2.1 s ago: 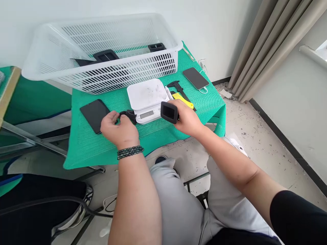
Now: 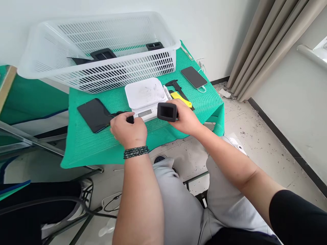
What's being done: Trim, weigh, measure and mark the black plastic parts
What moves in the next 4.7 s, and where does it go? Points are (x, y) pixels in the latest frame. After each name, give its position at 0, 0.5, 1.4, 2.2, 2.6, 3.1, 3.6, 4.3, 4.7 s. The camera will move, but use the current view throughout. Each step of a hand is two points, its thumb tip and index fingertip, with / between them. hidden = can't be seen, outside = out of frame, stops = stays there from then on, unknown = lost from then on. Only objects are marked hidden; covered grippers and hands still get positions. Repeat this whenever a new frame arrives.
black plastic part: (167, 112) (166, 112) (166, 112) (165, 115) (164, 115) (164, 114) (164, 114) (163, 113) (172, 106)
left hand: (137, 120)/(134, 112) (135, 122)/(135, 112) (139, 120)/(139, 111) (144, 117)/(146, 109) (144, 116)/(147, 109) (146, 115)/(149, 110) (146, 115)/(151, 109) (149, 113)/(154, 107) (168, 107)/(171, 101)
right hand: (167, 117)/(162, 108) (167, 116)/(161, 108) (166, 117)/(161, 109) (165, 120)/(161, 112) (163, 120)/(160, 113) (163, 119)/(160, 112) (163, 119)/(160, 112) (162, 118)/(159, 112) (166, 110)/(163, 101)

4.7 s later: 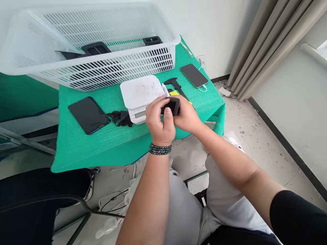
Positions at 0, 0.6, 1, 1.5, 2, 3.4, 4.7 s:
black plastic part: (171, 106) (180, 104) (169, 108) (140, 112) (136, 102) (115, 95) (118, 94)
white marker with black cap: (166, 90) (166, 90) (166, 90) (166, 90) (166, 90) (161, 83) (132, 68)
left hand: (167, 107)/(171, 101) (174, 111)/(175, 107) (164, 110)/(165, 113) (113, 106)/(129, 111) (106, 95)/(127, 92) (82, 88)/(105, 92) (92, 87)/(110, 93)
right hand: (165, 110)/(162, 101) (172, 99)/(178, 86) (176, 97)/(174, 91) (177, 105)/(175, 98) (174, 107)/(170, 100) (170, 92)/(168, 78) (142, 81)/(141, 86)

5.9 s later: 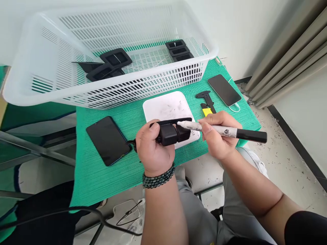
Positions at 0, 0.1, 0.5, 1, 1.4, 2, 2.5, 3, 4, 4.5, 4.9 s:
black plastic part: (173, 132) (173, 132) (171, 127) (156, 117) (157, 118) (148, 108) (144, 111) (151, 115) (143, 113) (146, 114) (185, 120)
white marker with black cap: (223, 131) (221, 131) (224, 131) (209, 146) (202, 146) (212, 144) (207, 144) (207, 143) (206, 118) (198, 110) (200, 108)
left hand: (156, 122)/(162, 136) (158, 122)/(164, 136) (150, 120)/(164, 125) (122, 117)/(151, 118) (122, 114)/(152, 116) (139, 117)/(149, 116) (152, 124)/(150, 121) (145, 120)/(148, 111) (141, 117)/(143, 115) (150, 117)/(149, 117) (194, 127)/(194, 127)
right hand: (203, 125)/(199, 131) (202, 124)/(198, 131) (208, 122)/(199, 115) (189, 140)/(183, 142) (182, 141)/(181, 146) (189, 142)/(189, 149) (185, 143)/(180, 141) (188, 140)/(183, 141) (195, 117)/(191, 113) (204, 113)/(192, 109) (185, 126)/(182, 110)

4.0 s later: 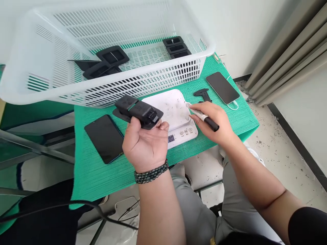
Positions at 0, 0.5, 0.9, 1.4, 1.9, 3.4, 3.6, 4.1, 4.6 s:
black plastic part: (138, 112) (141, 112) (179, 117) (202, 124) (200, 127) (190, 130) (195, 129) (201, 132) (194, 60)
white marker with black cap: (202, 116) (195, 109) stops
left hand: (136, 116)/(138, 114) (145, 116)/(144, 115) (190, 125)/(190, 125) (161, 125)/(166, 125) (164, 134)/(152, 124) (196, 136)/(180, 118) (198, 138)/(181, 119) (204, 147)/(193, 121) (188, 147)/(183, 118)
right hand: (191, 116)/(187, 111) (201, 111)/(189, 108) (180, 125)/(178, 108) (212, 112)/(202, 120) (209, 116)/(203, 124) (193, 139)/(198, 113) (196, 142)/(201, 115) (203, 145)/(198, 124) (185, 79)/(185, 33)

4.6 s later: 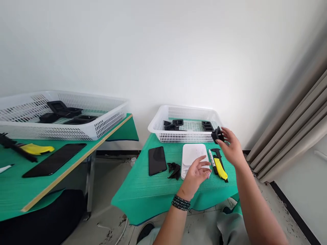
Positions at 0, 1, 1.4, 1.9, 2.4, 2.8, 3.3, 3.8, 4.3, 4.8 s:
black plastic part: (218, 135) (209, 127) (207, 125) stops
black plastic part: hidden (179, 133) (179, 133) (174, 133) (199, 139) (204, 157) (206, 156) (174, 111) (174, 123) (174, 123)
black plastic part: (178, 122) (178, 122) (178, 122) (178, 122) (178, 122) (178, 122) (178, 122) (178, 122) (182, 127) (187, 125)
left hand: (210, 170)/(207, 158) (207, 162)/(209, 167) (207, 161)/(208, 164) (204, 163)/(203, 166) (187, 149)/(188, 149) (201, 158)/(198, 151) (202, 155)/(201, 149) (198, 154)/(196, 146) (186, 153)/(189, 149) (177, 148)/(172, 138)
right hand: (215, 140)/(218, 128) (192, 136)/(195, 134) (183, 136)/(182, 130) (181, 139)/(179, 138) (202, 135)/(202, 139) (208, 152)/(206, 157) (207, 155)/(206, 157) (176, 111)/(177, 108) (177, 129)/(180, 128) (185, 126)/(185, 127)

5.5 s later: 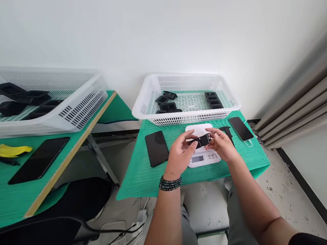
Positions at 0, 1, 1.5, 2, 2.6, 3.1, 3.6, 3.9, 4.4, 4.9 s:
black plastic part: (202, 141) (210, 140) (214, 147) (217, 152) (213, 156) (211, 156) (214, 140) (215, 140) (217, 139) (221, 138)
left hand: (198, 141)/(196, 132) (200, 139)/(206, 139) (202, 144)/(209, 146) (205, 146)/(209, 155) (205, 144)/(203, 158) (204, 147)/(201, 156) (209, 144)/(208, 136) (216, 147)/(207, 131) (220, 149)/(207, 127) (217, 145)/(211, 137)
right hand: (214, 135)/(207, 130) (222, 140)/(216, 142) (229, 145)/(218, 152) (230, 150)/(224, 157) (232, 160)/(218, 157) (227, 159)/(218, 155) (226, 141)/(215, 138) (226, 142)/(219, 141) (226, 139)/(224, 145) (232, 133)/(229, 143)

